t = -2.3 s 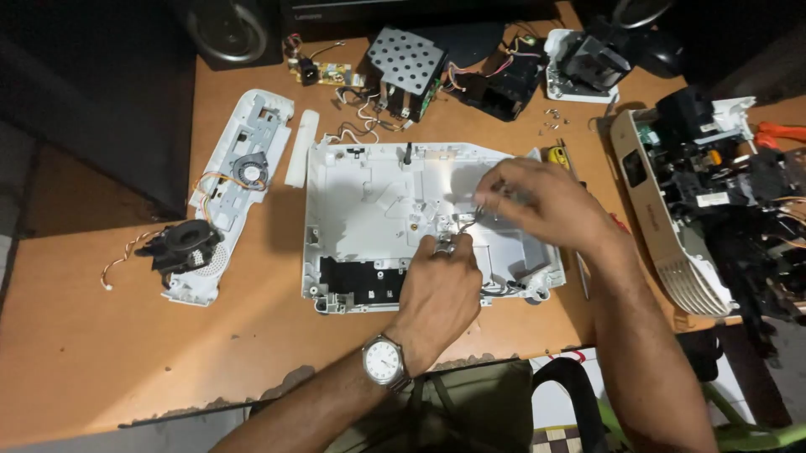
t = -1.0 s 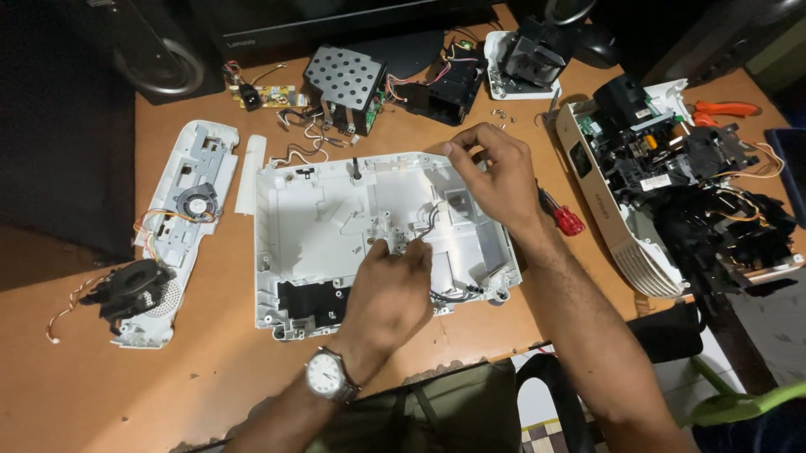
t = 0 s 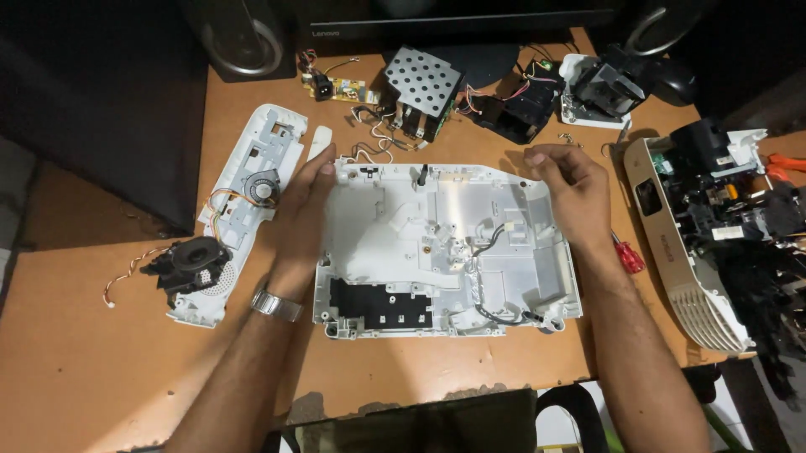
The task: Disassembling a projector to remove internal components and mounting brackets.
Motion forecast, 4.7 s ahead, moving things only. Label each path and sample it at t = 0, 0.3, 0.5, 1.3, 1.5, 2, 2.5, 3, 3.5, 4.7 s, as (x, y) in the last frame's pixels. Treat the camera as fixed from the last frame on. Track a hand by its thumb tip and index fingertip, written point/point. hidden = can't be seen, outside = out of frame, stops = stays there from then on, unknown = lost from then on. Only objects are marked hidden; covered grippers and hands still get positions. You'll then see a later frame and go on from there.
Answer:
black power supply module with perforated metal cover: (419, 92) (419, 92) (419, 92) (419, 92) (419, 92) (419, 92) (419, 92) (419, 92) (411, 86) (488, 151)
left hand: (327, 164)/(334, 145) (326, 163)/(333, 144) (327, 161)/(331, 144) (325, 161)/(333, 143) (323, 161)/(331, 142) (327, 162)/(334, 143) (329, 164)/(334, 147) (318, 164)/(329, 146) (319, 167)/(331, 149) (340, 186)/(361, 181)
right hand: (534, 152)/(532, 144) (531, 156)/(528, 156) (533, 148)/(526, 158) (527, 151)/(518, 169) (529, 154)/(519, 168) (530, 153)/(522, 167) (546, 144)/(546, 136) (416, 130)/(424, 37) (412, 129)/(411, 40) (512, 222)/(491, 73)

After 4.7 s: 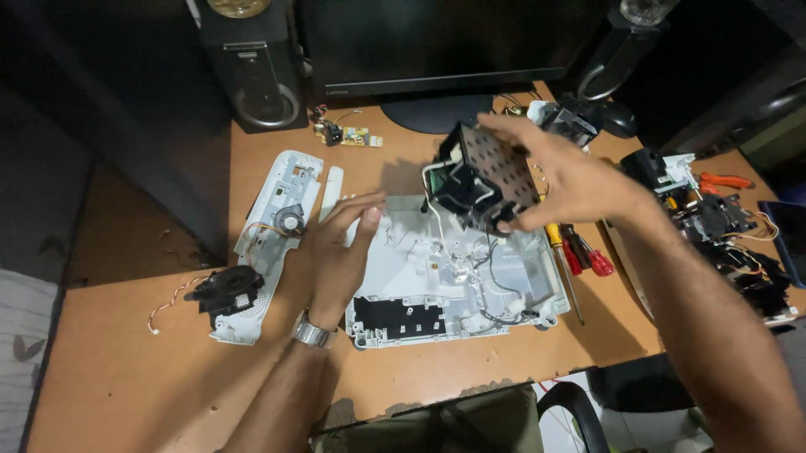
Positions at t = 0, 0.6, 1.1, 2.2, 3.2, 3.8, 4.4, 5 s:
black power supply module with perforated metal cover: (485, 177) (488, 218) (491, 224) (479, 229) (484, 231) (491, 238) (490, 238) (478, 225)
left hand: (375, 209)/(388, 205) (419, 227)/(418, 195) (425, 241)/(431, 213) (418, 240)/(420, 220) (419, 239)/(419, 220) (427, 241)/(434, 228) (437, 245)/(440, 238) (433, 250)/(431, 226)
right hand: (511, 230)/(486, 120) (527, 268)/(487, 164) (529, 276)/(493, 171) (505, 273)/(474, 184) (505, 283)/(491, 184) (520, 295)/(500, 193) (525, 296)/(502, 191) (496, 277)/(491, 185)

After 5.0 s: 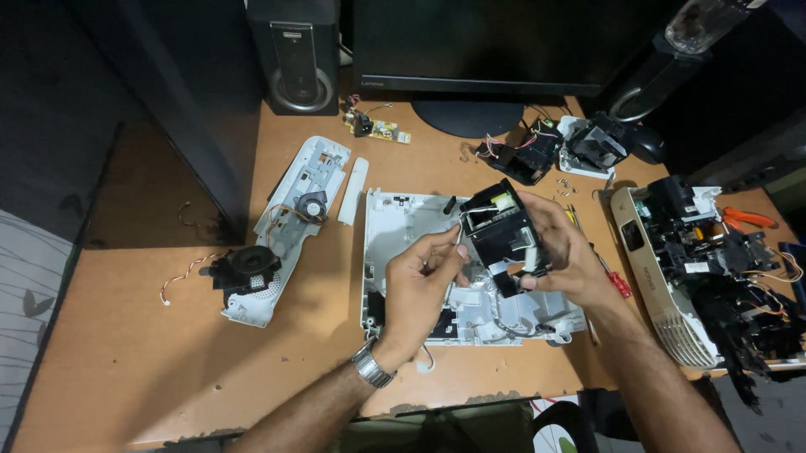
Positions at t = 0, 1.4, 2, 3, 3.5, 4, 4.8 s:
black power supply module with perforated metal cover: (501, 233) (511, 203) (502, 206) (499, 213) (508, 213) (499, 206) (493, 203)
left hand: (459, 252)/(458, 229) (453, 230)/(462, 233) (472, 214)/(467, 251) (468, 227)/(459, 262) (471, 229)/(463, 258) (484, 208)/(461, 237) (473, 205)/(456, 232)
right hand: (518, 288)/(522, 194) (522, 258)/(510, 169) (520, 246)/(494, 175) (522, 251)/(492, 188) (531, 252)/(506, 175) (520, 245)/(494, 165) (508, 245)/(490, 164)

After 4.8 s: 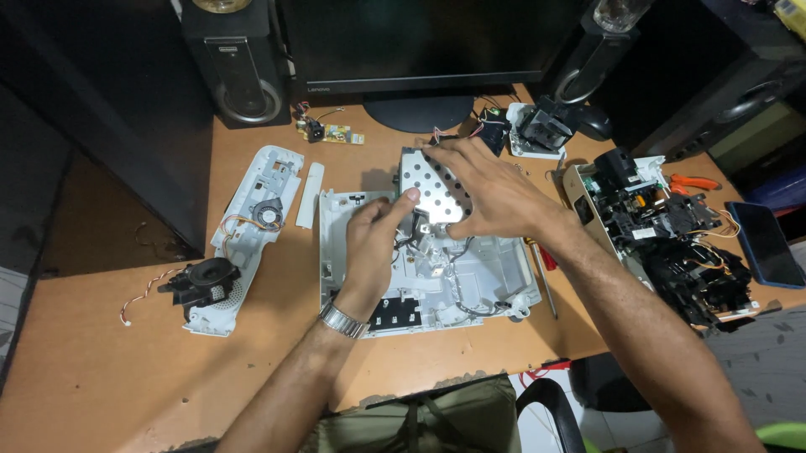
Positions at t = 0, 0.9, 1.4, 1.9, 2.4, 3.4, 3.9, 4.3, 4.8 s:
black power supply module with perforated metal cover: (436, 190) (421, 187) (429, 192) (435, 194) (445, 198) (456, 204) (449, 207) stops
left hand: (414, 193)/(405, 221) (405, 180)/(400, 207) (412, 187)/(404, 212) (413, 194)/(404, 219) (428, 200)/(415, 222) (422, 226)/(418, 246) (412, 231)/(409, 244) (422, 231)/(424, 246) (427, 235)/(427, 255)
right hand: (456, 229)/(429, 153) (484, 238)/(473, 227) (484, 283)/(486, 282) (489, 226)/(495, 196) (457, 255)/(437, 154) (488, 246)/(445, 160) (481, 245)/(436, 168) (489, 244)/(440, 167) (483, 245)/(432, 172)

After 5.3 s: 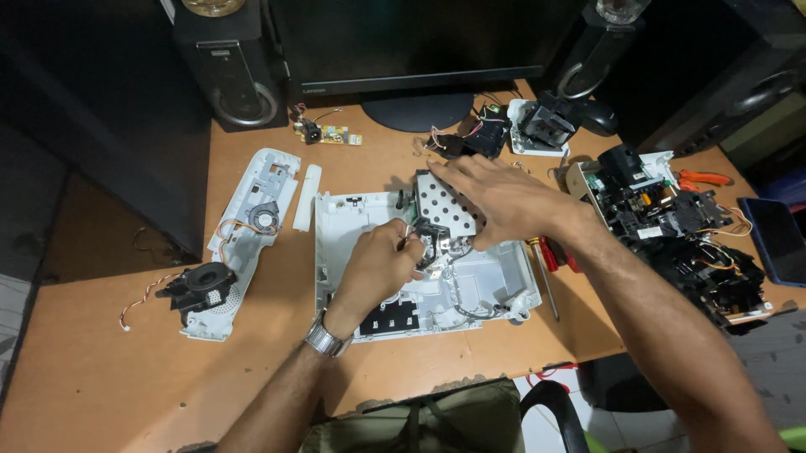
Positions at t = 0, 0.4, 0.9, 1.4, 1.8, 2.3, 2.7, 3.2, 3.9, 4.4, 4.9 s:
black power supply module with perforated metal cover: (448, 209) (455, 200) (451, 195) (433, 222) (425, 209) (405, 200) (405, 201) (402, 204) (397, 207) (390, 207) (388, 208)
left hand: (418, 242)/(418, 258) (403, 239)/(414, 247) (438, 272)/(430, 268) (414, 261)/(389, 164) (423, 249)/(388, 154) (423, 227)/(360, 161) (429, 235)/(356, 167) (424, 231)/(354, 173) (425, 232)/(353, 177) (426, 230)/(349, 180) (424, 236)/(337, 183)
right hand: (486, 246)/(433, 170) (492, 246)/(441, 150) (480, 251)/(460, 139) (475, 270)/(427, 156) (460, 261)/(422, 152) (413, 253)/(422, 190) (448, 217)/(437, 187) (447, 205)/(440, 172) (440, 200)/(425, 176) (436, 211)/(431, 185) (442, 192)/(435, 188)

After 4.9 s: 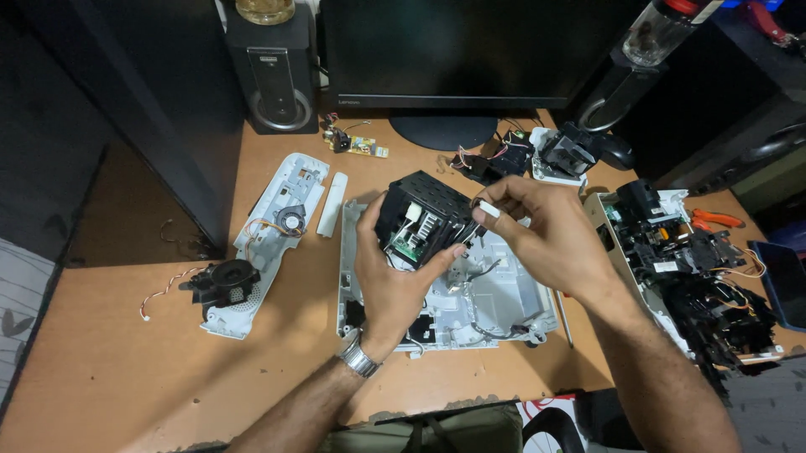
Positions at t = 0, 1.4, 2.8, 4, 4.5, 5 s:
black power supply module with perforated metal cover: (426, 220) (433, 229) (432, 228) (427, 231) (434, 229) (436, 236)
left hand: (458, 250)/(377, 192) (462, 260)/(387, 199) (456, 253)/(393, 196) stops
right hand: (482, 209)/(475, 205) (487, 225)/(476, 217) (487, 231)/(485, 222) (491, 222)/(485, 219) (494, 224)/(489, 227) (494, 225)/(493, 232)

